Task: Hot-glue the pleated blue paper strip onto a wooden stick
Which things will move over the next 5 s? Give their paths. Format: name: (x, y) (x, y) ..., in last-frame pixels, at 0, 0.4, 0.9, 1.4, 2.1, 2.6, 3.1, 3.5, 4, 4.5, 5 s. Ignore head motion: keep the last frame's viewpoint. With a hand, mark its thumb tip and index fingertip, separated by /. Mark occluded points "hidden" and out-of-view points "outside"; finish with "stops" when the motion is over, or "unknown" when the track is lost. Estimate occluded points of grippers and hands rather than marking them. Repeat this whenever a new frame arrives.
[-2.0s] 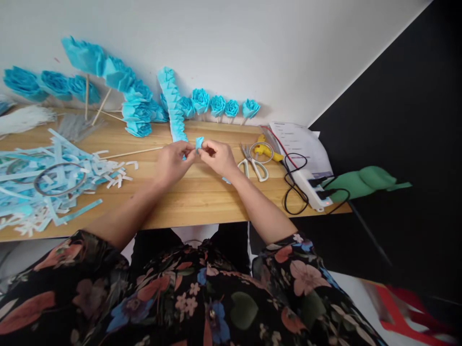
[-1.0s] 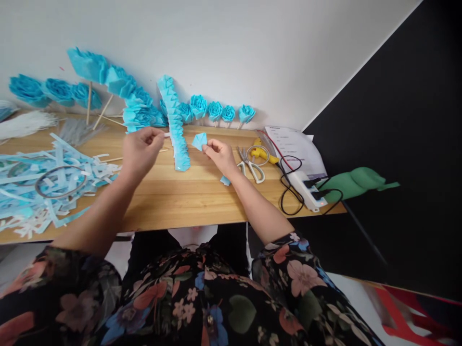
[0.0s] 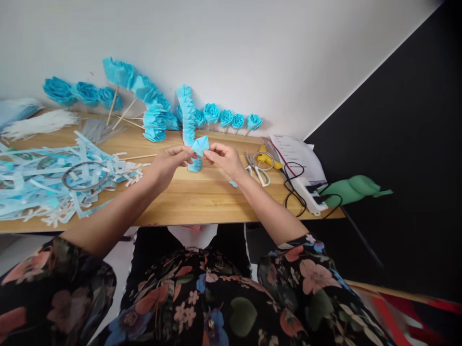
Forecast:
folded blue paper petal: (201, 146) (201, 159) (197, 169) stops
left hand: (195, 151)/(194, 156) (196, 159)/(191, 163) (190, 167)/(189, 169) (187, 168)/(187, 171) (187, 167)/(186, 171) (186, 166)/(188, 167) (182, 168)/(189, 171) (181, 168)/(189, 172) (183, 167)/(190, 170) (185, 168)/(188, 165) (178, 164)/(186, 161)
right hand: (202, 153)/(205, 158) (207, 152)/(209, 152) (202, 170)/(202, 171) (201, 172)/(201, 170) (203, 168)/(198, 167) (203, 171)/(194, 173) (206, 169)/(195, 169) (204, 173)/(192, 172) (226, 162)/(212, 156) (230, 160)/(219, 153) (245, 160)/(233, 153)

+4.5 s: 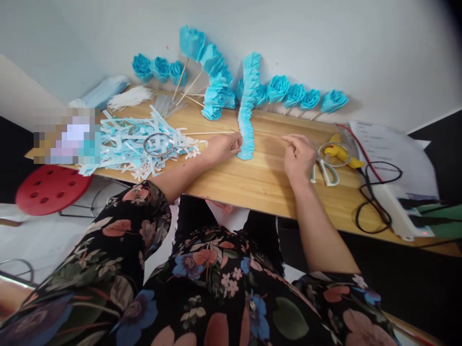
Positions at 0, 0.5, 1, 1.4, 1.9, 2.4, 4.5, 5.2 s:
folded blue paper petal: (295, 172) (295, 172) (294, 171) (288, 163) (285, 136) (274, 126) (267, 137) (267, 131)
left hand: (236, 150)/(239, 148) (231, 145)/(237, 143) (233, 139)/(239, 134) (238, 139)/(242, 133) (280, 134)/(266, 144) (263, 132)/(256, 137) (263, 144)/(254, 145) (263, 137)/(254, 142)
right hand: (290, 147)/(278, 138) (311, 150)/(296, 139) (295, 170)/(291, 164) (287, 161)/(286, 160) (283, 138)/(278, 139) (277, 127)/(269, 138) (271, 134)/(265, 143) (271, 135)/(266, 147)

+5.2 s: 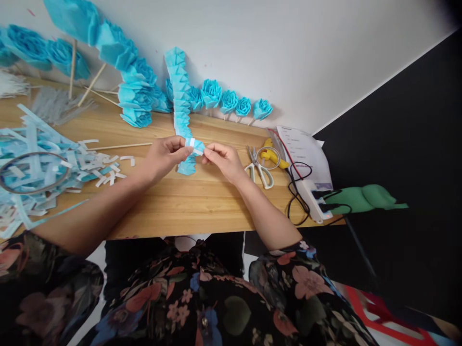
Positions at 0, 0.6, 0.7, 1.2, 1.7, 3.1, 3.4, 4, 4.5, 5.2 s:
left hand: (195, 150)/(187, 156) (196, 153)/(195, 154) (195, 154)/(196, 153) (195, 157)/(197, 158) (196, 158)/(196, 161) (198, 155)/(196, 161) (197, 156)/(194, 161) (194, 144)/(189, 154) (203, 154)/(190, 160) (186, 145)/(183, 143)

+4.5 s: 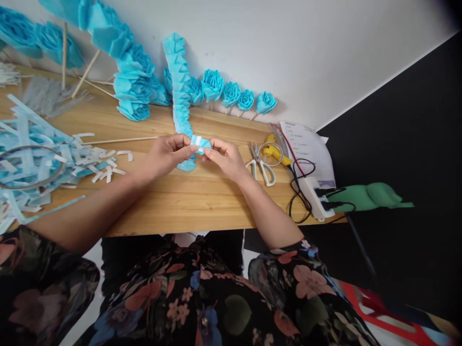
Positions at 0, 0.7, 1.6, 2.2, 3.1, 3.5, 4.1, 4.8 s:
left hand: (204, 150)/(190, 156) (186, 139)/(183, 138) (194, 142)/(188, 146) (198, 148)/(197, 150) (198, 149)/(192, 154) (198, 150)/(192, 153) (202, 148)/(192, 153) (195, 150)/(192, 153)
right hand: (199, 149)/(206, 157) (202, 143)/(207, 154) (201, 145)/(200, 148) (200, 145)/(196, 146) (199, 148)/(192, 151) (199, 148)/(194, 150) (202, 142)/(198, 147) (205, 142)/(203, 149)

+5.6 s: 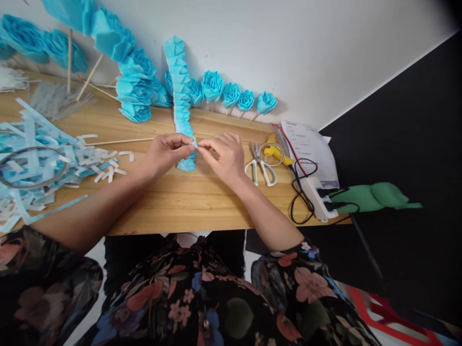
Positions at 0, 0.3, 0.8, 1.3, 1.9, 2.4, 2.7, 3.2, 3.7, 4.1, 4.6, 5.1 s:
folded blue paper petal: (195, 144) (196, 145) (197, 147) (197, 147) (196, 147) (198, 143) (192, 128) (207, 144) (212, 110) (202, 125) (198, 127) (197, 137)
white tape backing strip: hidden hidden hidden hidden hidden (209, 136) (219, 129) hidden hidden hidden hidden hidden
left hand: (198, 149)/(194, 151) (199, 148)/(195, 152) (198, 150)/(196, 152) (198, 150)/(197, 152) (200, 148)/(197, 152) (194, 146)/(191, 150) (181, 135)/(179, 137) (194, 145)/(189, 150) (202, 114)/(194, 122) (196, 131)/(191, 134) (193, 126)/(187, 137) (194, 133)/(189, 137)
right hand: (196, 146)/(196, 150) (197, 146)/(196, 151) (198, 148)/(198, 153) (199, 148)/(198, 154) (200, 147)/(196, 152) (215, 136)/(212, 141) (227, 129)/(224, 135) unknown

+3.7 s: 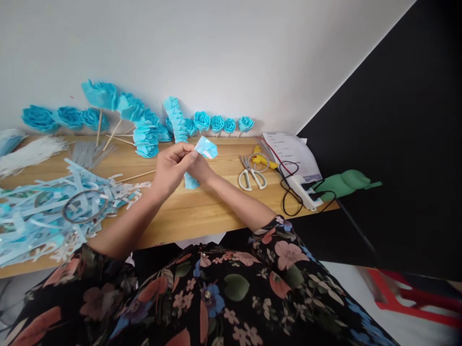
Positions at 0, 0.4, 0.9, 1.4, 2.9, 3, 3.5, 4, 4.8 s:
folded blue paper petal: (206, 148) (200, 154) (198, 156) (197, 163) (199, 157) (200, 157) (202, 160) stops
left hand: (201, 152)/(196, 157) (196, 160)/(193, 162) (194, 156)/(191, 164) (195, 161)/(192, 163) (197, 165)/(198, 165) (198, 166)/(198, 165) (198, 167)/(199, 168) stops

